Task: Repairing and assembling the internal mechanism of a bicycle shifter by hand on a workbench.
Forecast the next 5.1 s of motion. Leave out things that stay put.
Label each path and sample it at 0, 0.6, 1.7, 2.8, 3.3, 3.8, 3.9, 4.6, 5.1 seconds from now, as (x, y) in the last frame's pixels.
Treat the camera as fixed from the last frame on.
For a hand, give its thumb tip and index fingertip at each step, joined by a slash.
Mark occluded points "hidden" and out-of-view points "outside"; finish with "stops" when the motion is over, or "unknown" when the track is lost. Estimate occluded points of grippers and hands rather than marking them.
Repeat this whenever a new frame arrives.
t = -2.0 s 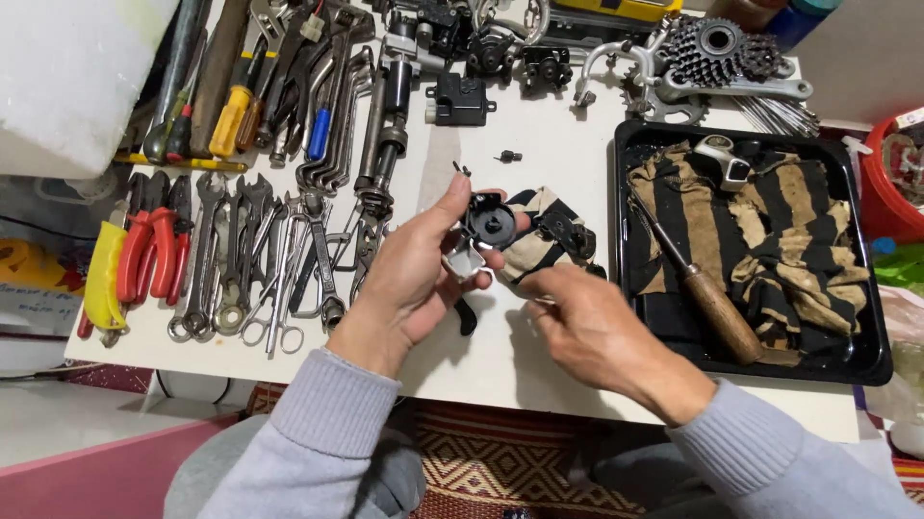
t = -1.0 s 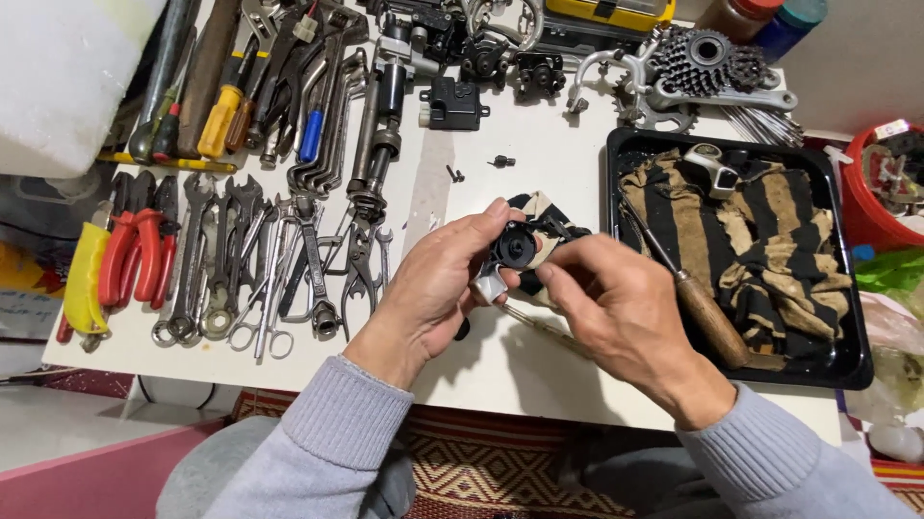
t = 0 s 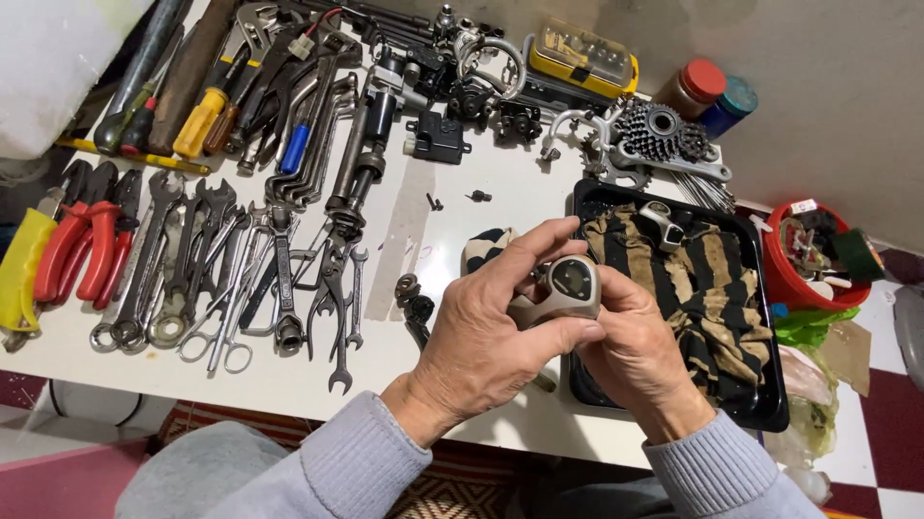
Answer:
silver shifter housing with gear window: (566, 288) (558, 280) (546, 287) (560, 284) (576, 279) (573, 282) (574, 283) (575, 286) (566, 291)
left hand: (595, 331)/(575, 221) (573, 317)/(569, 248) (562, 286)/(559, 260) (575, 319)/(552, 239) (587, 319)/(563, 244) (582, 309)/(569, 250) (581, 308)/(571, 249) (590, 324)/(572, 242) (586, 324)/(576, 260)
right hand: (571, 298)/(556, 276) (576, 299)/(559, 281) (554, 322)/(553, 259) (571, 316)/(565, 256) (602, 300)/(576, 243) (598, 299)/(568, 245) (598, 302)/(573, 242) (603, 307)/(590, 251) (590, 313)/(584, 259)

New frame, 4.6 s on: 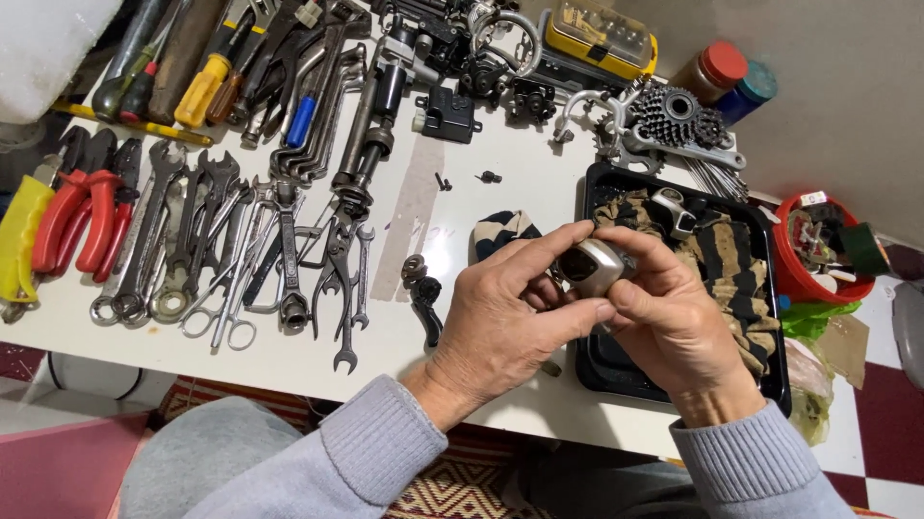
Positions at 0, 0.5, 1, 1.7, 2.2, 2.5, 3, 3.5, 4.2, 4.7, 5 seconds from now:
silver shifter housing with gear window: (589, 268) (579, 274) (574, 275) (576, 278) (576, 279) (574, 279) (573, 280) (571, 284) (567, 284) (554, 268) (552, 267)
left hand: (604, 308)/(588, 223) (600, 307)/(591, 242) (588, 304)/(581, 244) (589, 308)/(580, 247) (583, 309)/(583, 251) (586, 307)/(584, 254) (588, 317)/(583, 259) (578, 322)/(577, 267) (578, 322)/(569, 266) (578, 297)/(558, 241) (574, 298)/(559, 233)
right hand: (617, 290)/(604, 234) (602, 296)/(597, 241) (595, 307)/(593, 247) (592, 312)/(594, 252) (592, 313)/(596, 252) (590, 314)/(598, 253) (592, 313)/(601, 254) (592, 316)/(596, 259) (597, 314)/(595, 258) (616, 295)/(607, 245) (624, 291)/(605, 236)

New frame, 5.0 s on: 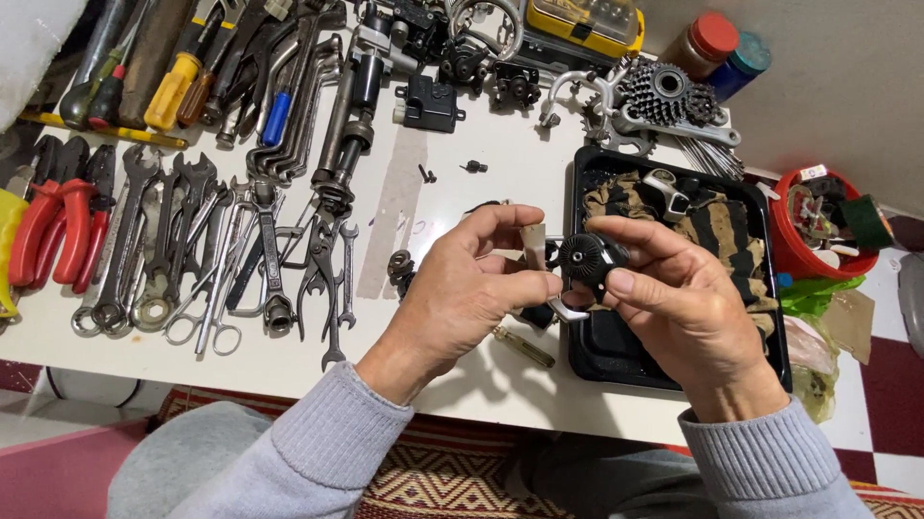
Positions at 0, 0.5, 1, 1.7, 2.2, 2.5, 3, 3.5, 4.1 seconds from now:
silver shifter housing with gear window: (537, 257) (543, 258) (547, 263) (542, 260) (537, 255) (544, 252) (559, 252) (562, 252) (569, 259)
left hand: (559, 288)/(544, 221) (547, 282)/(553, 212) (545, 285)/(555, 220) (545, 290)/(554, 218) (538, 284)/(549, 212) (548, 289)/(552, 204) (558, 287)/(560, 207) (568, 288)/(565, 224) (579, 296)/(573, 230)
right hand: (613, 278)/(593, 222) (621, 255)/(606, 219) (603, 259)/(593, 237) (530, 253)/(531, 246) (535, 254)/(544, 235) (577, 244)/(562, 230) (587, 286)/(552, 259) (598, 283)/(548, 245) (599, 289)/(558, 259)

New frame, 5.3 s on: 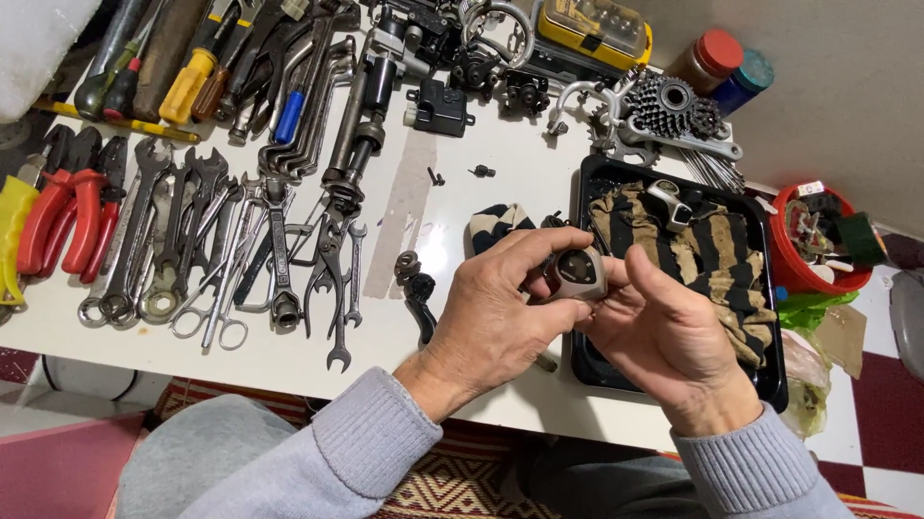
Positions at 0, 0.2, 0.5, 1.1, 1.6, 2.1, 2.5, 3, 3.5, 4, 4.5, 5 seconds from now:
silver shifter housing with gear window: (576, 272) (581, 274) (574, 266) (564, 248) (572, 255) (574, 254) (575, 249) (576, 248) stops
left hand: (581, 313)/(588, 244) (584, 312)/(594, 244) (582, 305)/(582, 235) (552, 251)/(570, 205) (560, 254)/(579, 211) (560, 257)/(580, 213) (577, 267)/(566, 196) (571, 287)/(576, 200) (575, 286)/(581, 202) (581, 289)/(582, 206) stops
right hand: (636, 247)/(571, 266) (617, 258)/(584, 269) (615, 257)/(591, 269) (589, 302)/(588, 237) (607, 299)/(589, 237) (585, 306)/(573, 260) (618, 292)/(598, 251) (700, 225)/(581, 253) (696, 223)/(572, 254) (693, 225)/(572, 253) (692, 225)/(576, 257) (690, 224)/(580, 257)

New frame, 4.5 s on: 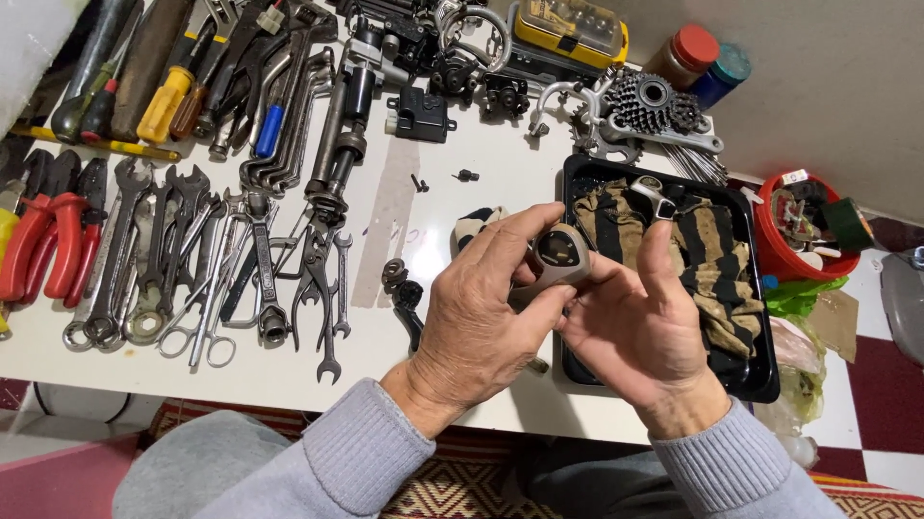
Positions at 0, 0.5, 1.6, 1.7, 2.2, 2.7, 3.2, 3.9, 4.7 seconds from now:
silver shifter housing with gear window: (560, 255) (559, 252) (558, 252) (559, 253) (558, 254) (553, 253) (555, 257) (552, 251) (506, 255)
left hand: (558, 292)/(557, 212) (562, 289)/(559, 212) (560, 288)/(559, 212) (560, 288)/(560, 211) (560, 289)/(558, 214) (555, 284)/(553, 213) (560, 289)/(556, 215) (556, 289)/(553, 211) (509, 246)/(504, 206)
right hand: (665, 224)/(553, 260) (662, 224)/(557, 261) (664, 226)/(560, 262) (662, 224)/(559, 260) (662, 227)/(559, 262) (669, 219)/(573, 255) (641, 229)/(582, 277) (649, 224)/(567, 265) (547, 286)/(549, 250)

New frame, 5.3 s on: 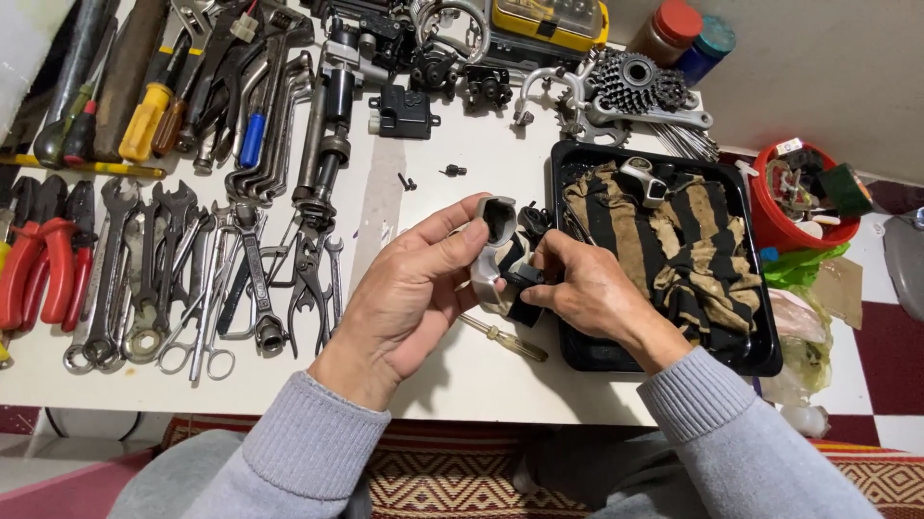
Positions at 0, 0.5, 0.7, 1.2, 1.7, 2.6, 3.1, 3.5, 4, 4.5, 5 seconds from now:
silver shifter housing with gear window: (492, 241) (493, 238) (494, 238) (496, 232) (502, 234) (516, 242) stops
black round shifter mechanism: (527, 275) (537, 262) (542, 250) (550, 232) (543, 233) (553, 232) (560, 229) (566, 216) stops
left hand: (485, 228)/(496, 202) (483, 226)/(496, 204) (484, 226)/(495, 206) (488, 223)/(498, 203) (490, 220)/(500, 204) (503, 227)/(515, 201) (506, 231)/(513, 200) (504, 228)/(508, 198) stops
right hand: (524, 295)/(546, 276) (532, 279)/(561, 263) (551, 259)/(565, 243) (572, 256)/(572, 216) (545, 271)/(558, 243) (548, 263)/(567, 246) (551, 264)/(569, 245) (573, 251)/(582, 218) (584, 237)/(587, 215) (583, 240)/(584, 216) (576, 252)/(583, 223)

